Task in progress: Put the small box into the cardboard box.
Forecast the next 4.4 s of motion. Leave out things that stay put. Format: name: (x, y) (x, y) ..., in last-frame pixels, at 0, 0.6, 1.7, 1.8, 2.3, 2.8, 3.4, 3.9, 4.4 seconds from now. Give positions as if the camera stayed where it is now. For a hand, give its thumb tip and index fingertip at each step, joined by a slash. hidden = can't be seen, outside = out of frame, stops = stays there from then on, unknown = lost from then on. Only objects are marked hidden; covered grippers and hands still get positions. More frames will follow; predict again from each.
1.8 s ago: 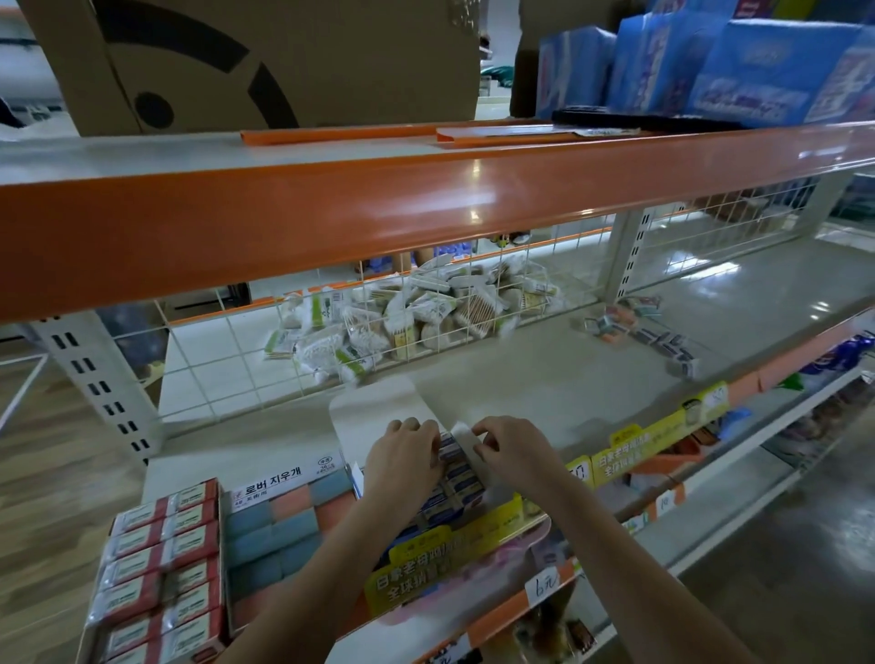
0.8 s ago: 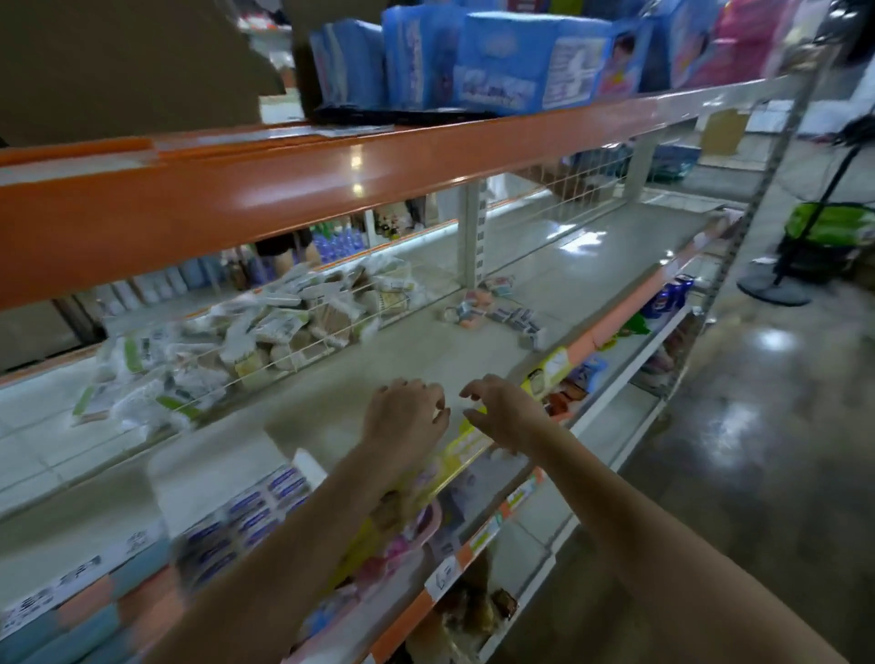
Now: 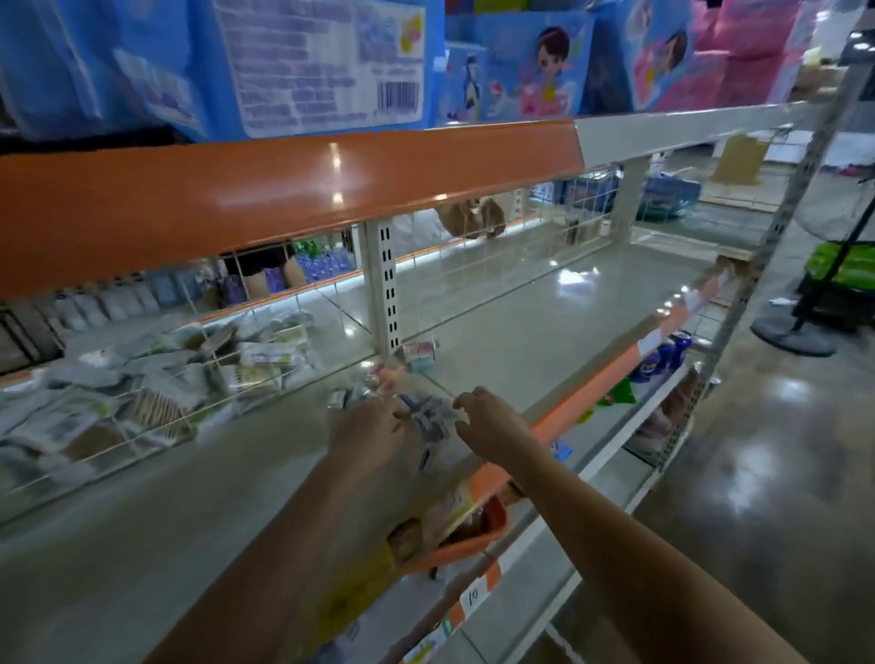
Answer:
blue and white boxed eraser: (409, 404) (405, 403) outside outside outside outside outside outside hidden
blue and white boxed eraser: hidden (437, 401) (261, 572) (198, 641) outside outside outside outside hidden
left hand: (401, 413)/(400, 397) (401, 398)/(389, 368) outside outside outside outside outside outside outside
right hand: (459, 418)/(455, 401) (437, 403)/(438, 386) (266, 573)/(224, 571) (212, 637)/(160, 640) outside outside outside outside outside

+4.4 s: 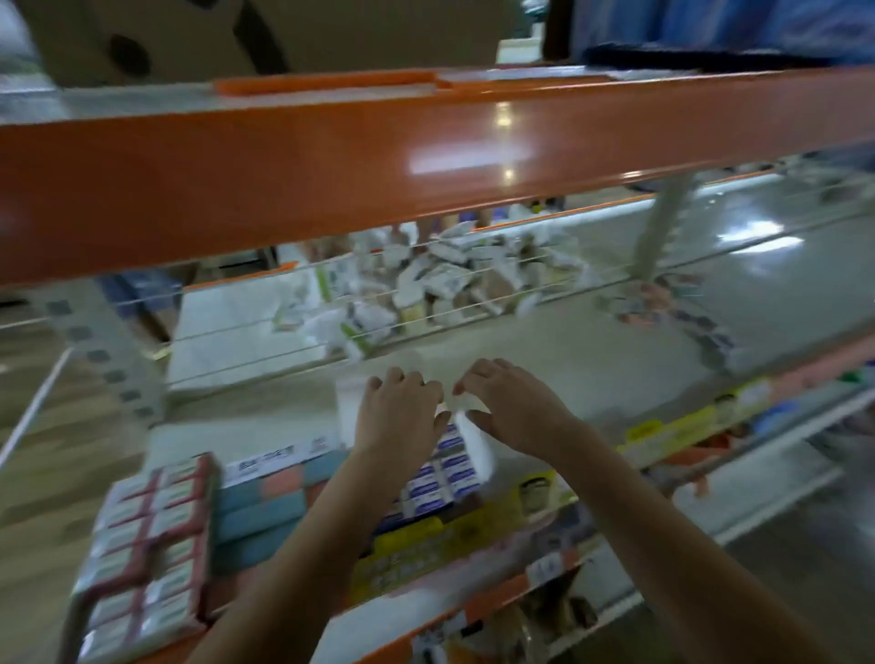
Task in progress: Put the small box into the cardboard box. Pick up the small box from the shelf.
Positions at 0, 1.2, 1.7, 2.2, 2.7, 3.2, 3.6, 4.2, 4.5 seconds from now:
pink eraser: hidden (647, 320) (649, 321) (699, 305) (719, 308) (715, 317) (669, 368) (473, 603) (328, 593)
blue and white boxed eraser: hidden (722, 321) (723, 322) (737, 311) (748, 307) (745, 308) (698, 355) (523, 529) (409, 527)
left hand: (449, 400)/(440, 385) (646, 321)/(635, 303) (643, 323)/(638, 314) (686, 314)/(693, 298) (694, 308)/(717, 298) (711, 333)/(717, 306) (662, 382)/(672, 350) (475, 619)/(476, 570) (339, 609)/(316, 561)
right hand: (463, 403)/(449, 379) (722, 319)/(723, 312) (722, 318)/(718, 312) (736, 313)/(727, 300) (749, 309)/(737, 299) (747, 312)/(735, 301) (701, 357)/(686, 347) (530, 531)/(501, 516) (410, 526)/(385, 514)

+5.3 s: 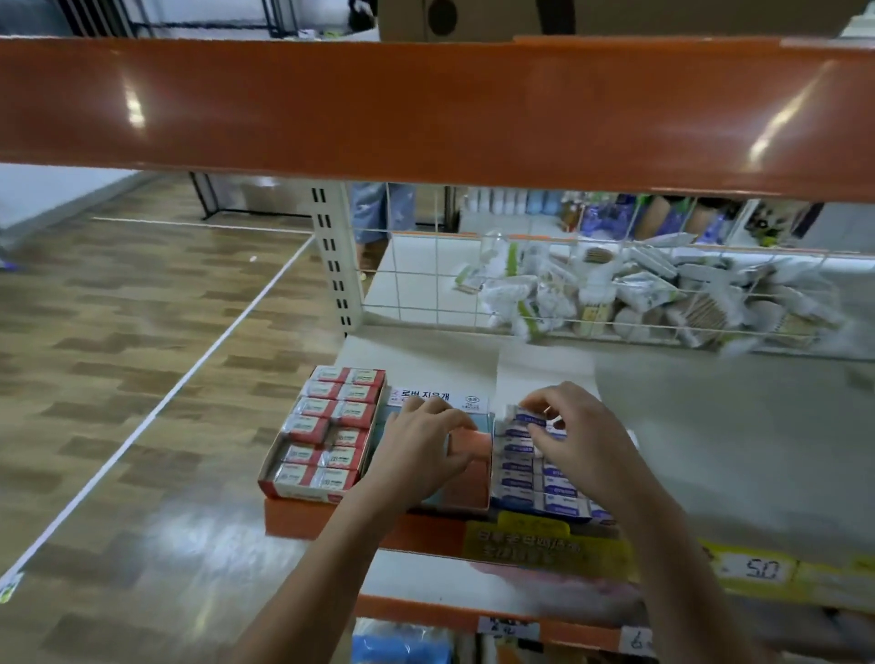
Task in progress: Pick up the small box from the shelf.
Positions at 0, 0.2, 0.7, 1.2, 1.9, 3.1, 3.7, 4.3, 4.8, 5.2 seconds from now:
pink eraser: (469, 442) (462, 439) (452, 435) (441, 433) (455, 449) stops
blue and white boxed eraser: (528, 419) (529, 421) (543, 427) (543, 452) (522, 462) hidden hidden hidden hidden hidden
left hand: (475, 444)/(477, 417) (471, 441)/(479, 418) (472, 440)/(478, 423) (470, 440)/(486, 410) (482, 452)/(486, 453) outside outside outside outside outside
right hand: (528, 423)/(517, 405) (531, 424)/(521, 407) (543, 430)/(536, 413) (538, 451)/(528, 434) (517, 460)/(513, 447) outside outside outside outside outside

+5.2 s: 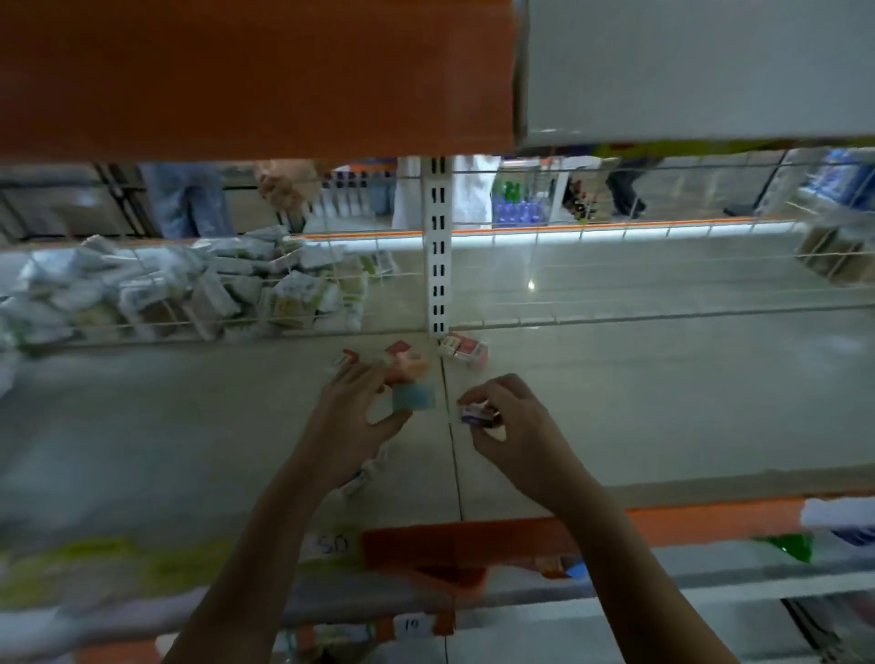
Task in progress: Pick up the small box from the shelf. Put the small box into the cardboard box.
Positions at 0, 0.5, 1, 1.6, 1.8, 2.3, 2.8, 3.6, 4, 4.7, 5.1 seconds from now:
teal eraser: (413, 396) (211, 470) outside outside outside outside outside outside outside hidden hidden
blue and white boxed eraser: (479, 415) (284, 455) outside outside outside outside outside hidden hidden hidden hidden
left hand: (406, 408)/(406, 377) (205, 492)/(191, 460) outside outside outside outside outside outside outside outside (78, 516)/(133, 465)
right hand: (465, 425)/(456, 397) (273, 470)/(249, 448) outside outside outside outside outside outside outside outside (105, 546)/(162, 498)

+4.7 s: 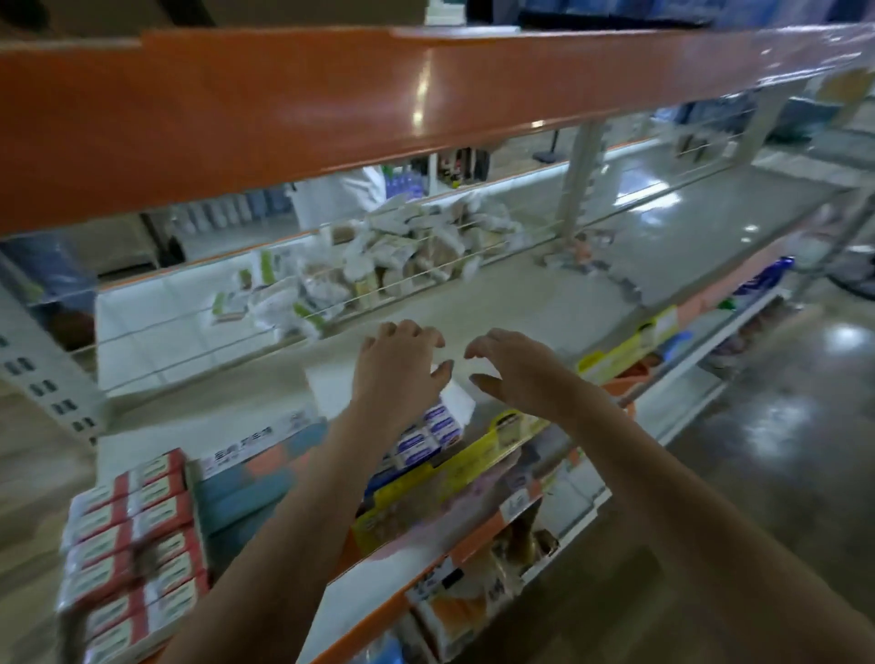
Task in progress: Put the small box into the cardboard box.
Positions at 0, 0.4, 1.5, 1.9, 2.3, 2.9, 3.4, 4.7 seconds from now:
pink eraser: hidden hidden (590, 247) (605, 249) (683, 241) (732, 243) (740, 244) (658, 267)
blue and white boxed eraser: hidden hidden (630, 280) (659, 263) (708, 245) (763, 247) (776, 251) (687, 263)
left hand: (451, 352)/(441, 332) (605, 327)/(588, 306) (591, 251)/(584, 247) (609, 253)/(603, 235) (683, 246)/(686, 236) (726, 237)/(735, 234) (741, 253)/(743, 239) (657, 280)/(659, 258)
right hand: (468, 369)/(463, 346) (623, 336)/(617, 312) (634, 274)/(635, 271) (656, 260)/(651, 255) (709, 245)/(700, 237) (762, 246)/(755, 237) (776, 252)/(768, 242) (689, 268)/(678, 258)

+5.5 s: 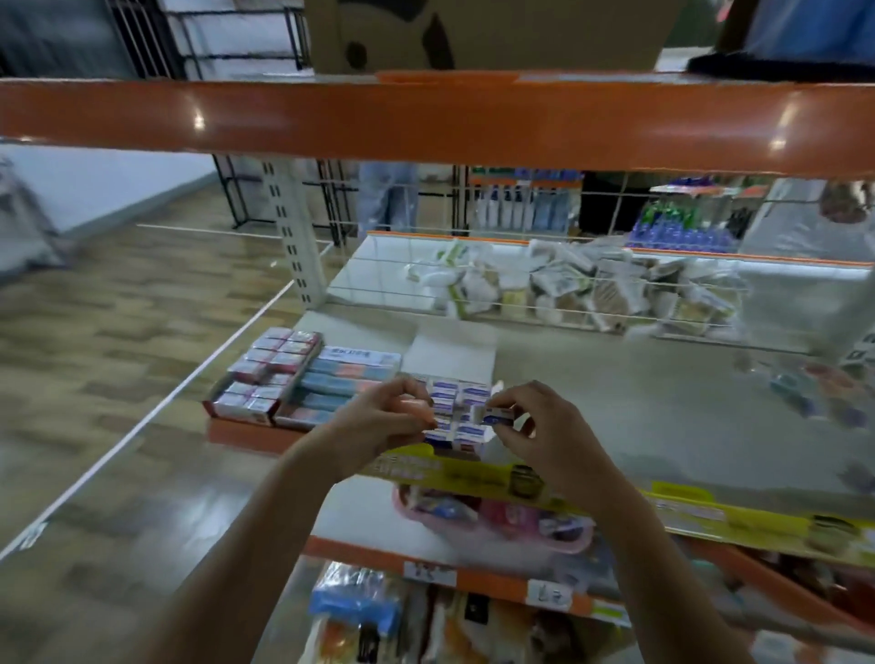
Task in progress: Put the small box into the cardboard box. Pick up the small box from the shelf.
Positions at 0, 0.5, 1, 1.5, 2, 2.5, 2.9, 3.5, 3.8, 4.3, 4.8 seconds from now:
pink eraser: (416, 409) (396, 357) (419, 348) (430, 370) (387, 367) (326, 398) (334, 398) (330, 395) hidden hidden hidden
blue and white boxed eraser: (498, 416) (455, 359) (465, 364) (475, 407) (471, 412) hidden hidden hidden hidden hidden hidden
left hand: (430, 424)/(427, 405) (401, 367)/(409, 355) (411, 355)/(423, 346) (429, 388)/(431, 362) (381, 381)/(392, 356) (325, 402)/(336, 385) (336, 401)/(348, 383) (342, 398)/(350, 385) (426, 369)/(431, 366) (729, 452)/(728, 439) (806, 406)/(814, 396)
right hand: (494, 419)/(487, 404) (456, 364)/(444, 349) (466, 370)/(455, 355) (473, 402)/(472, 390) (462, 405)/(464, 393) (374, 384)/(390, 389) (366, 389)/(378, 400) (379, 390)/(388, 398) (474, 393)/(482, 388) (771, 478)/(769, 464) (859, 472)/outside

